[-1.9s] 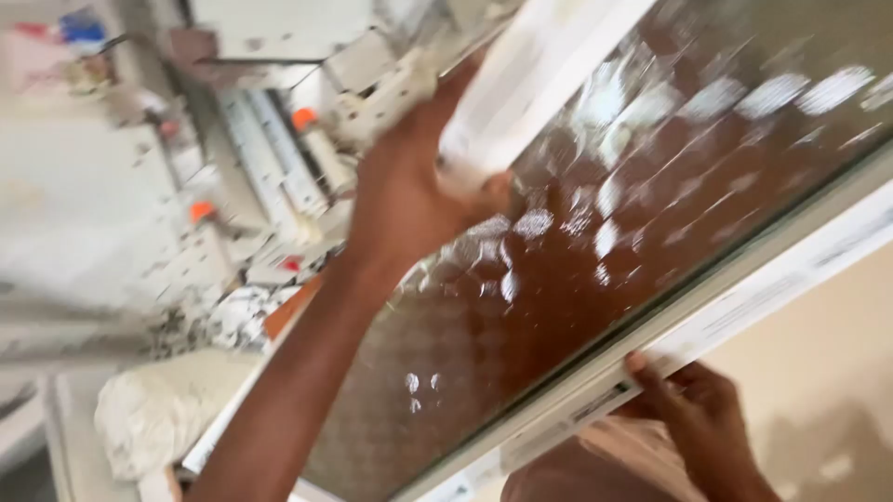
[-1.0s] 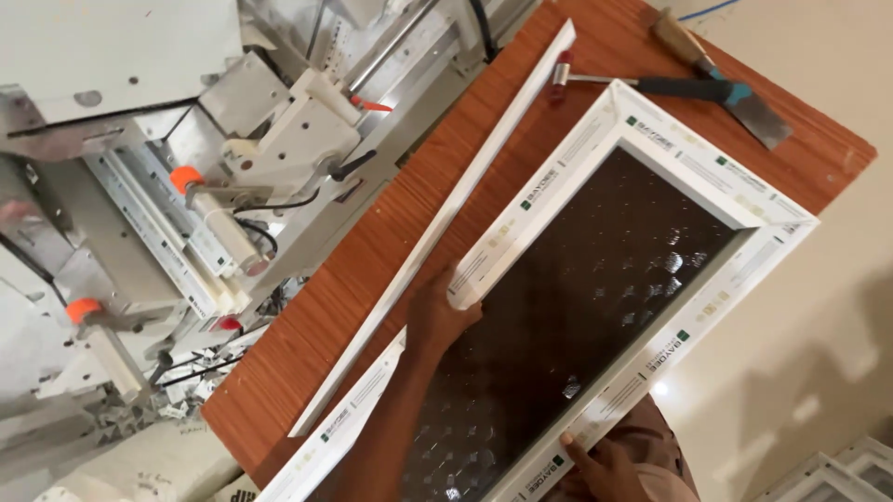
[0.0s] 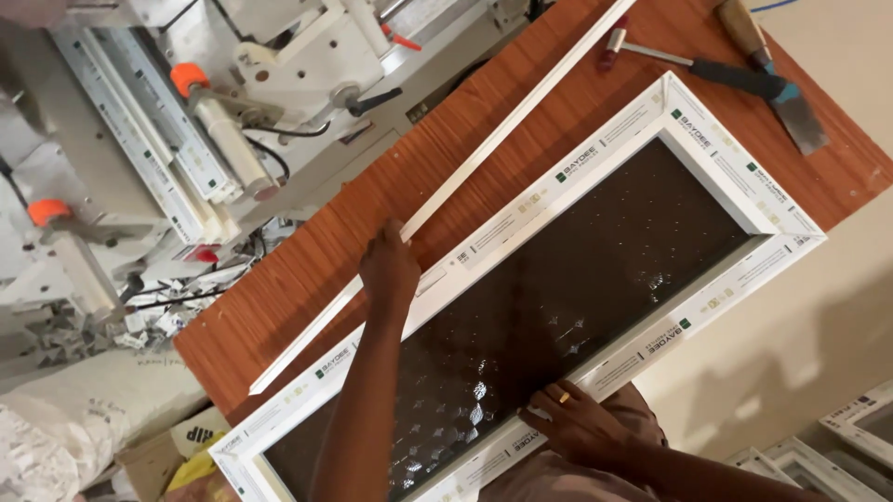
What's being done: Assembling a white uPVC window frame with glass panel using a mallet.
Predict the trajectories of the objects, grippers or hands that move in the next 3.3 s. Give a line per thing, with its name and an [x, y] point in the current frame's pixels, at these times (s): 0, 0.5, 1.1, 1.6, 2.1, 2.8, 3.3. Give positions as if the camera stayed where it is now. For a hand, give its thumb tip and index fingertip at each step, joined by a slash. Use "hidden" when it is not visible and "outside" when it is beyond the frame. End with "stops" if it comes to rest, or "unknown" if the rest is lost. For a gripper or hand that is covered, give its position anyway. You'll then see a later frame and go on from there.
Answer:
long white glazing bead strip: [435, 202] [407, 249] outside outside outside [557, 358] [528, 364]
left hand: [406, 244]/[397, 229] [382, 306]/[366, 287] outside outside outside outside outside
right hand: [542, 445]/[519, 414] [525, 422]/[505, 398] [493, 446]/[483, 421] outside outside [589, 386]/[564, 346] [527, 386]/[516, 363]

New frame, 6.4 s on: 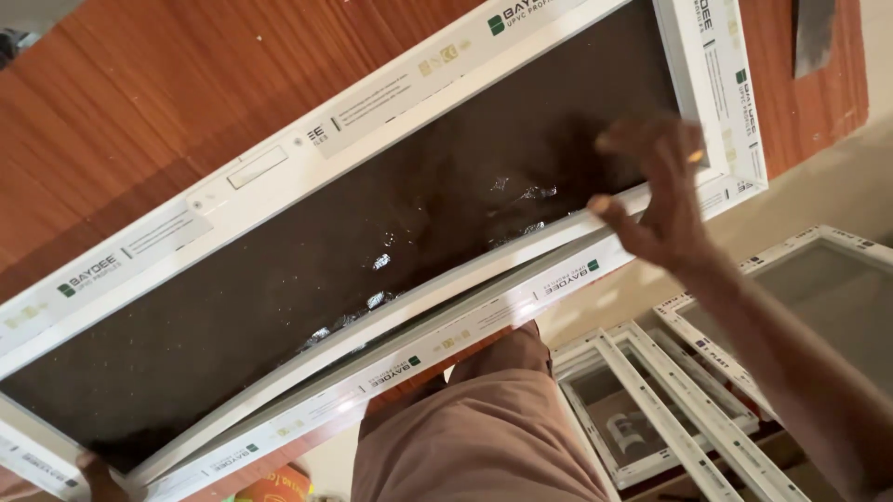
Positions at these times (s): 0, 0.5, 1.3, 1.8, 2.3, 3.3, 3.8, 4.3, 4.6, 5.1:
long white glazing bead strip: [405, 307] [401, 307] [393, 322] [390, 322] [399, 330] [422, 327] [362, 339] [390, 322] [391, 304] [387, 329]
red-tipped mallet with black handle: hidden outside outside [871, 221] [875, 214] [767, 150] [636, 229] [642, 215] [641, 205] [702, 190]
right hand: [586, 210]/[602, 150] [657, 84]/[689, 29] outside [876, 241]/[853, 204] [886, 227]/[858, 190] [786, 167]/[796, 151] [626, 242]/[660, 225] [624, 232]/[655, 219] [620, 226]/[654, 216] [677, 227]/[707, 195]

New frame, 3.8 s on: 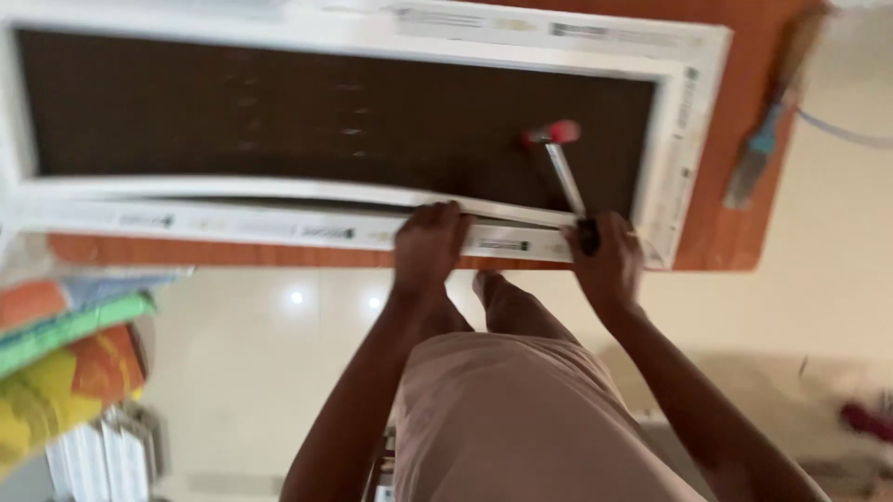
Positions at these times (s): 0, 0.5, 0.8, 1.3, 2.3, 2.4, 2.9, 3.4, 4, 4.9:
long white glazing bead strip: [328, 191] [364, 179] [373, 168] [357, 185] [364, 189] [360, 189] [371, 189] [370, 193] [410, 195] [423, 203]
red-tipped mallet with black handle: [578, 206] [587, 187] [590, 180] [634, 197] [739, 223] [724, 218] [735, 195] [748, 185] [720, 284] [679, 288]
left hand: [469, 218]/[456, 215] [479, 192]/[461, 202] [478, 186]/[458, 197] [546, 246]/[545, 215] [580, 242]/[594, 223] [582, 240]/[590, 224] [589, 234]/[587, 219] [588, 242]/[591, 219] [590, 257]/[605, 210] [592, 255]/[602, 214]
right hand: [565, 232]/[594, 231] [568, 214]/[593, 217] [568, 207]/[594, 214] [604, 233]/[635, 226] [744, 241]/[732, 220] [747, 243]/[731, 215] [758, 230]/[739, 211] [785, 209]/[764, 191] [714, 314]/[726, 276] [677, 319]/[683, 296]

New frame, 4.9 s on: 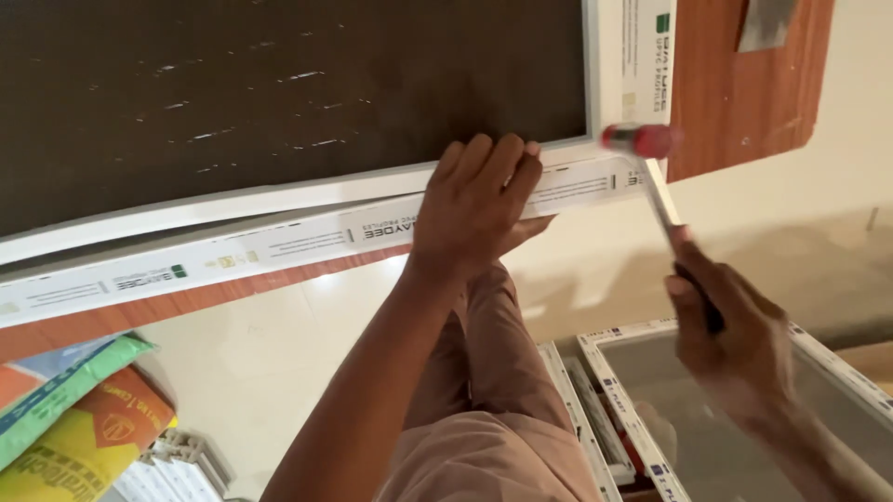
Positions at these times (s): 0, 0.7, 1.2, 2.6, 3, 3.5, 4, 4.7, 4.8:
long white glazing bead strip: [272, 199] [256, 199] [247, 198] outside outside outside outside outside outside
red-tipped mallet with black handle: [677, 237] [695, 248] [760, 225] outside outside outside outside outside outside
left hand: [538, 205]/[529, 144] [543, 211]/[535, 149] [543, 211]/[530, 140] outside outside outside outside outside outside
right hand: [684, 275]/[690, 237] [692, 281]/[701, 236] [725, 275]/[769, 219] outside outside outside outside outside outside

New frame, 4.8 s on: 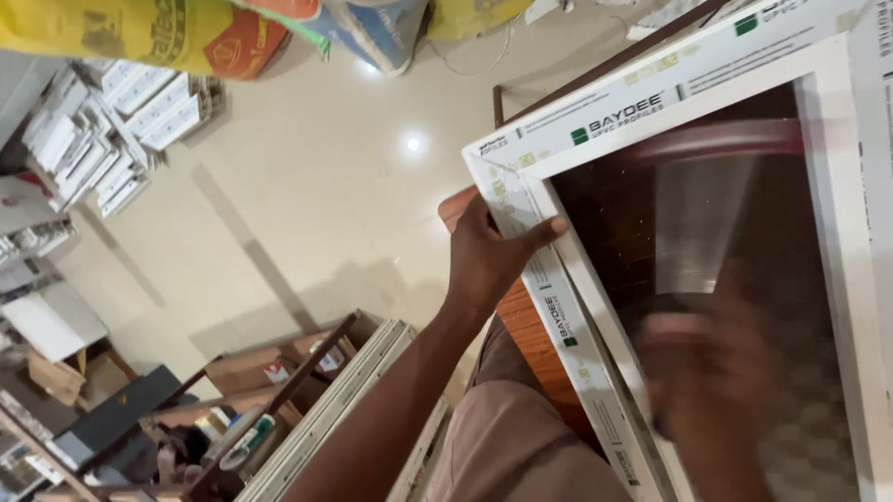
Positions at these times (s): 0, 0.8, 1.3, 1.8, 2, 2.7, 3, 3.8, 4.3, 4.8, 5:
white window frame with glass panel: [733, 335] [733, 335] [733, 335] [733, 335] [733, 335] [733, 335] [733, 335] [736, 375] [710, 395] outside outside
long white glazing bead strip: [624, 356] [628, 367] [631, 360] [633, 348] [639, 355] [641, 340] [640, 346] [650, 369] [615, 415] stops
red-tipped mallet with black handle: [691, 279] [747, 304] [695, 303] [609, 256] [630, 301] [594, 269] [592, 278] [758, 340] [739, 413] [751, 412] [754, 421]
left hand: [558, 232]/[522, 212] [553, 230]/[523, 208] [554, 229]/[518, 208] [552, 230]/[511, 206] [553, 233]/[516, 208] [559, 225]/[521, 204] [562, 232]/[528, 208] [555, 243]/[515, 222] [493, 282]/[457, 266] [489, 238]/[448, 233] [481, 239]/[449, 230]
right hand: [673, 322]/[678, 298] [724, 343]/[750, 288] [684, 354]/[717, 299] [625, 315]/[607, 265] [628, 318]/[614, 289] [614, 316]/[603, 272] [616, 325]/[605, 281] [693, 356]/[733, 338] [685, 410]/[703, 433] [699, 407]/[716, 430] [706, 419]/[722, 437]

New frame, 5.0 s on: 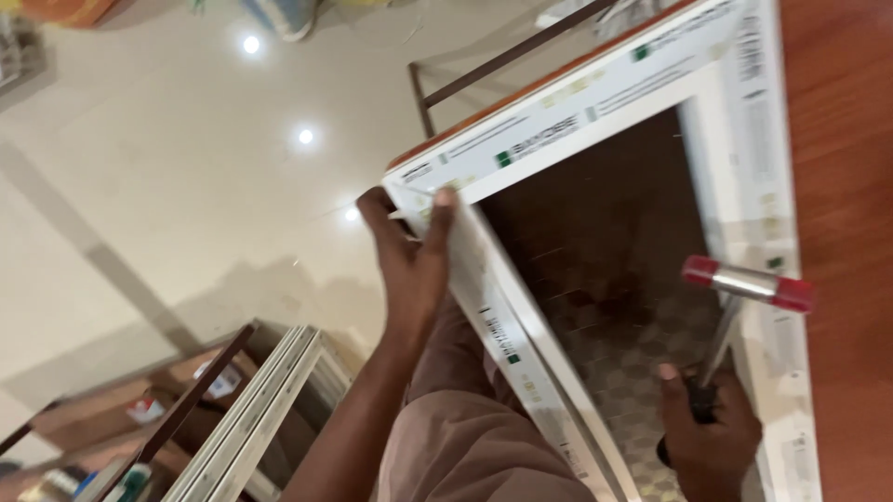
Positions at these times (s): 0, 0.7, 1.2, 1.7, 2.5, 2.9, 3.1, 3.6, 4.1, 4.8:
long white glazing bead strip: [565, 376] [565, 376] [565, 376] [612, 445] [600, 440] [602, 443] [602, 443] [603, 441] [599, 438] [596, 437]
red-tipped mallet with black handle: [712, 365] [711, 463] outside outside outside outside outside outside outside outside
left hand: [450, 196]/[402, 191] [664, 192]/[715, 82] [652, 344]/[693, 312] outside outside outside outside outside outside outside
right hand: [669, 371]/[683, 386] [671, 458]/[678, 471] outside outside outside outside outside outside outside outside

